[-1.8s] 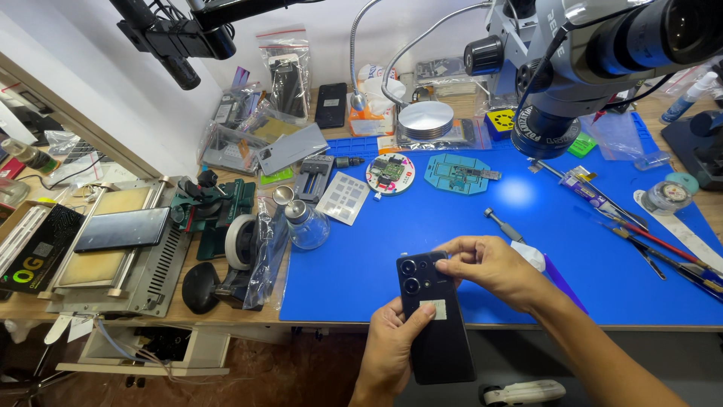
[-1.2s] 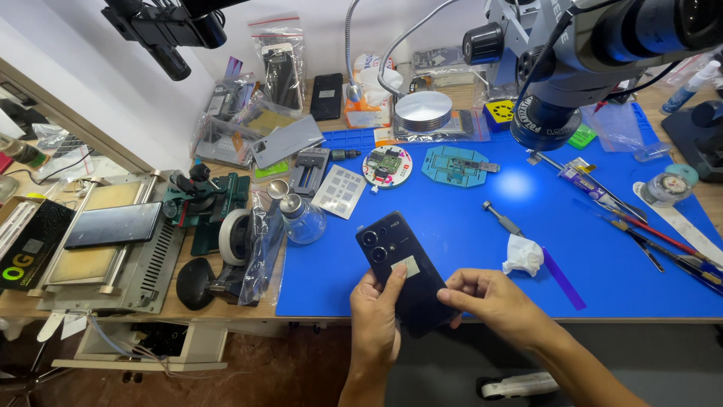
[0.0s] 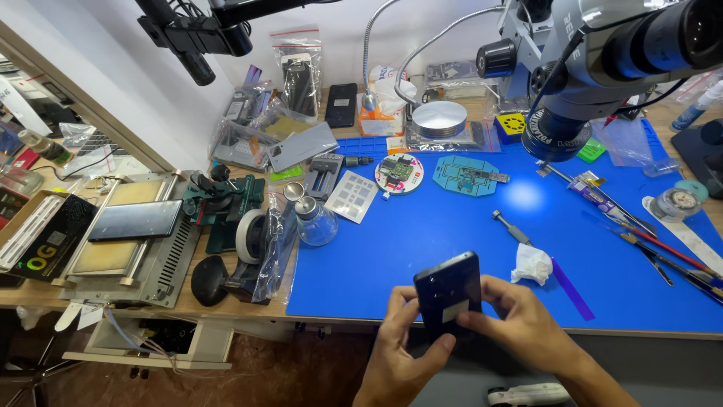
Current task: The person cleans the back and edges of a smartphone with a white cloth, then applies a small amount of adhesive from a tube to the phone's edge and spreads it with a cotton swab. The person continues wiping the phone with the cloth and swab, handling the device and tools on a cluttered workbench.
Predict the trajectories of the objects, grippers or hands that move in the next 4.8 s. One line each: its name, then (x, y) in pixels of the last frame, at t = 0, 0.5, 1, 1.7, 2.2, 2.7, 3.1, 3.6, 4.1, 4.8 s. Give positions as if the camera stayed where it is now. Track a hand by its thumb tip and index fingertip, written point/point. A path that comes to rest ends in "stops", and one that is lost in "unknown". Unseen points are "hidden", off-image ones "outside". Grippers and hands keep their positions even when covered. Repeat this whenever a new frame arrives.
black smartphone: (451, 308) (446, 315) (456, 312) (420, 290) (431, 320) (422, 269) (431, 245) stops
white cleaning cloth: (531, 265) (531, 265) (531, 265) (504, 268) (444, 293) (381, 225) (310, 199) (306, 200) (299, 200) (290, 212)
left hand: (450, 335)/(453, 316) (442, 309)/(444, 299) (459, 326)/(466, 306) (421, 292)/(431, 277) (430, 323)/(431, 282) (424, 259)/(421, 241) (428, 257)/(427, 240) (432, 255)/(431, 237) (437, 254)/(435, 231) (429, 257)/(422, 228)
right hand: (459, 317)/(448, 300) (460, 337)/(456, 324) (463, 323)/(457, 314) (503, 285)/(496, 267) (477, 322)/(448, 304) (394, 251)/(392, 233) (305, 216)/(311, 191) (311, 214)/(313, 196) (311, 199)/(308, 197) (314, 208)/(291, 208)

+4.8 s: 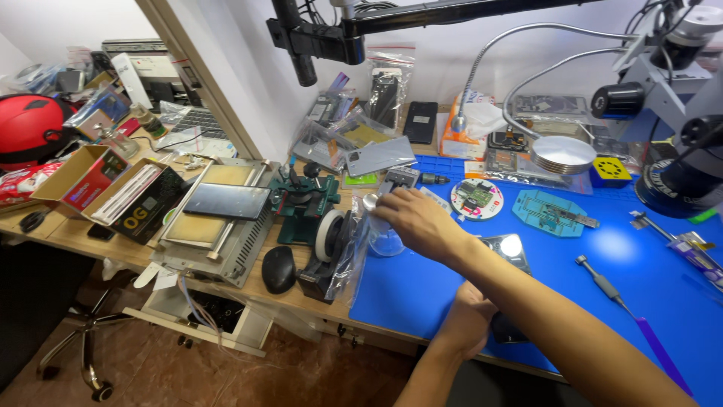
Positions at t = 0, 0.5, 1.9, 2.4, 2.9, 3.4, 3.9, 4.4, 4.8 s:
black smartphone: (507, 283) (489, 315) (444, 285) (460, 286) (463, 289) (461, 288) (517, 376) (493, 356) (495, 357)
white cleaning cloth: (378, 219) (517, 279) (511, 381) (534, 307) (526, 322) (524, 323) (581, 351) (571, 332) (564, 362)
left hand: (508, 289)/(500, 257) (490, 314)/(490, 282) (447, 286)/(431, 256) (466, 289)/(436, 261) (465, 293)/(440, 266) (471, 295)/(439, 266) (497, 344)/(509, 323) (507, 338)/(506, 295) (511, 340)/(508, 296)
right hand: (394, 219)/(371, 214) (530, 290)/(511, 277) outside/(492, 384) (540, 335)/(520, 314) (528, 354)/(510, 329) (511, 329)/(502, 317) (552, 343)/(543, 352) (568, 352)/(535, 331) (553, 388)/(534, 368)

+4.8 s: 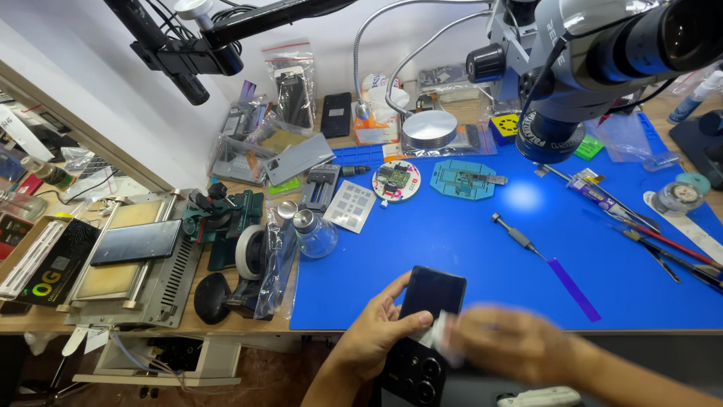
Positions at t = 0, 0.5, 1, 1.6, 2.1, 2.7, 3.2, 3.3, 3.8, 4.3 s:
black smartphone: (423, 336) (420, 320) (433, 278) (431, 281) (432, 281) (435, 282) (435, 281) stops
white cleaning cloth: (445, 337) (440, 331) (476, 282) (453, 282) (454, 281) (454, 271) (451, 293) stops
left hand: (430, 317)/(430, 273) (425, 296)/(424, 263) (443, 261)/(437, 228) (439, 269)/(415, 232) (441, 270)/(415, 236) (435, 285)/(432, 281) (436, 295)/(433, 296) (435, 313)/(436, 300) (440, 335)/(434, 299) (434, 328)/(433, 301)
right hand: (468, 354)/(451, 339) (457, 344)/(439, 330) (491, 296)/(476, 282) (468, 292)/(452, 278) (470, 289)/(452, 280) (469, 280)/(454, 273) (466, 308)/(449, 292) (472, 306)/(449, 292) (466, 313)/(440, 296) (465, 302)/(443, 290)

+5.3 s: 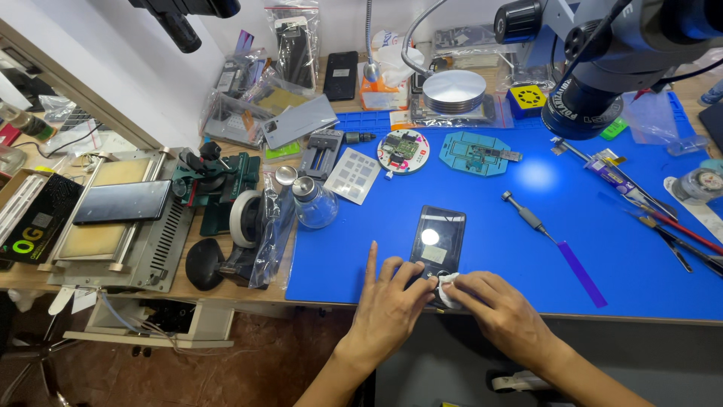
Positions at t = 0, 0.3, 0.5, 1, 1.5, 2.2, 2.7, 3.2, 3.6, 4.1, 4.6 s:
white cleaning cloth: (448, 291) (448, 310) (423, 309) (441, 311) (451, 215) (424, 219) (448, 221) (422, 215) (418, 229) (449, 213) (457, 225)
left hand: (429, 291)/(434, 283) (428, 295)/(433, 283) (418, 292)/(434, 279) (418, 289)/(432, 282) (445, 287)/(442, 260) (445, 284)/(440, 264) (450, 287)/(442, 264) (449, 287)/(441, 267) (448, 286)/(440, 263) (444, 271)/(442, 245) (434, 293)/(443, 242)
right hand: (465, 297)/(447, 287) (465, 322)/(447, 309) (435, 312)/(422, 301) (453, 312)/(445, 305) (461, 223)/(451, 214) (433, 221)/(423, 220) (457, 225)/(452, 227) (434, 214)/(419, 217) (425, 238)/(414, 233) (466, 215)/(448, 210) (464, 232)/(462, 232)

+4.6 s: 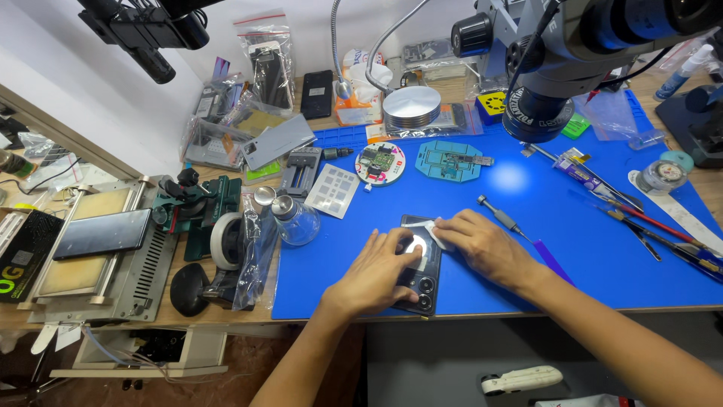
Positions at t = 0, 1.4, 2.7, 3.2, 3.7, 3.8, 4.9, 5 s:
black smartphone: (418, 265) (420, 263) (421, 265) (425, 257) (426, 256) (422, 258) (416, 292) (417, 299)
white cleaning cloth: (436, 233) (397, 312) (507, 301) stops
left hand: (418, 302)/(423, 251) (392, 268)/(421, 257) (370, 299)/(348, 272) (71, 351)/(61, 354) (45, 374)/(3, 381) (43, 379)/(24, 367) (399, 332)/(406, 323) (395, 333)/(407, 322)
right hand: (442, 239)/(441, 240) (420, 317)/(394, 304) (421, 215)/(420, 203) (424, 216)/(423, 199) (429, 212)/(425, 198) (428, 209)/(424, 201) (400, 231)/(417, 238) (400, 240)/(417, 246)

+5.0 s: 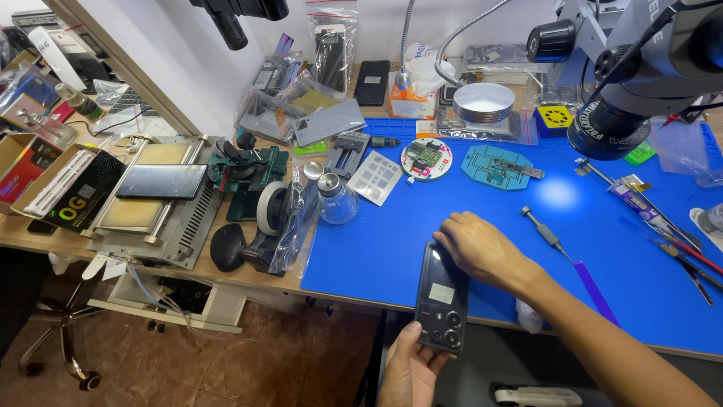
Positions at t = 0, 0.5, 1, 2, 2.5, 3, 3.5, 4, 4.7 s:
black smartphone: (443, 296) (442, 318) (453, 291) (438, 304) (423, 239) (431, 236) (435, 238) (431, 229) (448, 229)
left hand: (416, 323)/(428, 316) (432, 335)/(431, 332) (468, 352)/(438, 306) (361, 253)/(411, 242) (436, 251)/(429, 232) (436, 244)/(446, 234) (439, 242)/(449, 233) (442, 237)/(440, 220) (456, 240)/(459, 220)
right hand: (435, 237)/(450, 246) (452, 334)/(448, 325) (459, 288)/(454, 272) (481, 280)/(474, 280) (466, 263)/(457, 272) (458, 284)/(461, 245) (459, 264)/(451, 248) (474, 261)/(481, 227) outside

